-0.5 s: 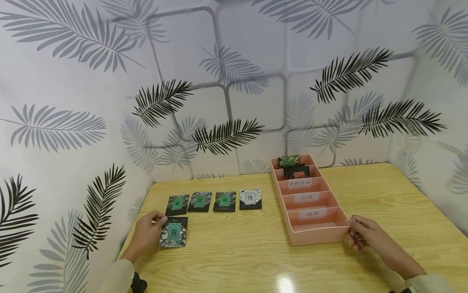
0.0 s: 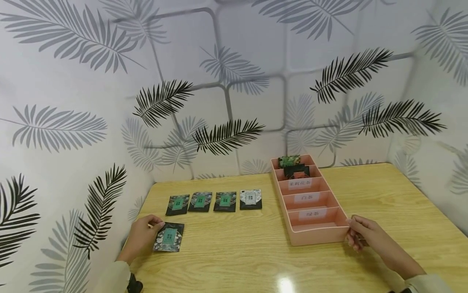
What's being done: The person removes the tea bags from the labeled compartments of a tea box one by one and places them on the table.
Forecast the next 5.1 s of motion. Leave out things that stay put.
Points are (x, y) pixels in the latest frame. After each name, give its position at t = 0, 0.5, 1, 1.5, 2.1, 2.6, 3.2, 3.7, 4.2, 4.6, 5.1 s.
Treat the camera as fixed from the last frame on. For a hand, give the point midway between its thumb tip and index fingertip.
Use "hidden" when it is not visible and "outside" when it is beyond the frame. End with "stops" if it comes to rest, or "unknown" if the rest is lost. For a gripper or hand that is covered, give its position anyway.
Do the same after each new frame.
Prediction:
left hand: (170, 216) (170, 218) (174, 209) (185, 201) (201, 191) (219, 186) (237, 179) (253, 175) (269, 173) (278, 170) (283, 166)

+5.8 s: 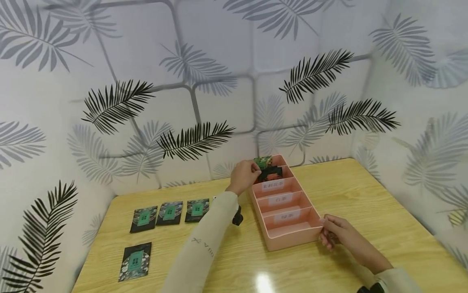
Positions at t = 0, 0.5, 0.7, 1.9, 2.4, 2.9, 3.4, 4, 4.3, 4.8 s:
red and black tea bag: (268, 173) (268, 173) (268, 173) (253, 163) (253, 165) (250, 171) (243, 180) (227, 201) (219, 211) (207, 223)
left hand: (260, 170) (261, 171) (260, 170) (243, 156) (242, 158) (239, 162) (232, 170) (217, 186) (210, 194) (199, 205)

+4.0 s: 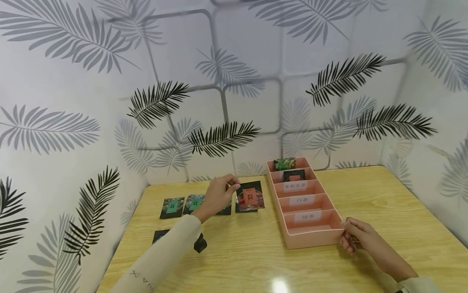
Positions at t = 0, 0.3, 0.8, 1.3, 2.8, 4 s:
red and black tea bag: (250, 196) (242, 205) (230, 216) (215, 225) (189, 237) (191, 243)
left hand: (241, 182) (234, 189) (223, 198) (211, 205) (189, 218) (189, 208)

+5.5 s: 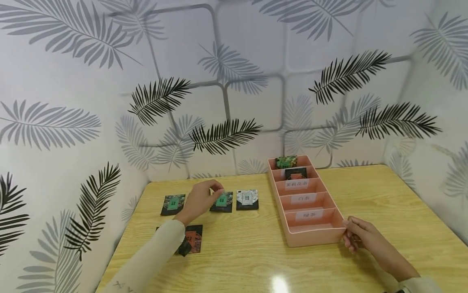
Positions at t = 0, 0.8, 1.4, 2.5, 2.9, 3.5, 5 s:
left hand: (226, 187) (248, 179) (270, 171) (284, 173) (286, 172) (283, 171) (294, 166)

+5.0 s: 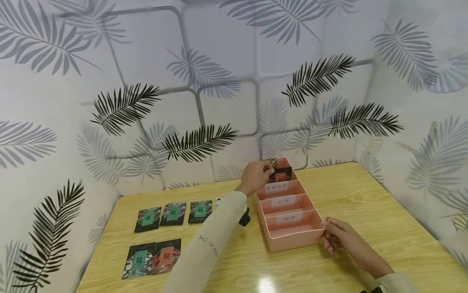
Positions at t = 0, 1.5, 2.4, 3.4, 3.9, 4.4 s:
red and black tea bag: (280, 174) (260, 176) (245, 191) (224, 224) (213, 233) (203, 239)
left hand: (272, 169) (248, 167) (234, 180) (216, 206) (207, 214) (198, 220)

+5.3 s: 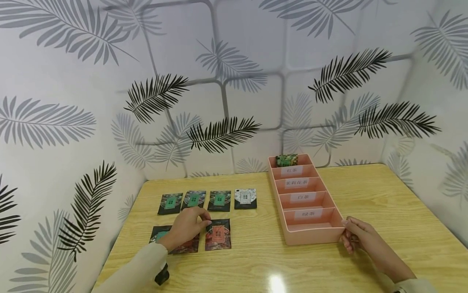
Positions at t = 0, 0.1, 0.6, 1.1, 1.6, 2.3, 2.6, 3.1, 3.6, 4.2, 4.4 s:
left hand: (214, 216) (214, 216) (214, 214) (221, 207) (231, 197) (247, 186) (254, 181) (263, 172) (274, 161) (280, 155) (282, 156)

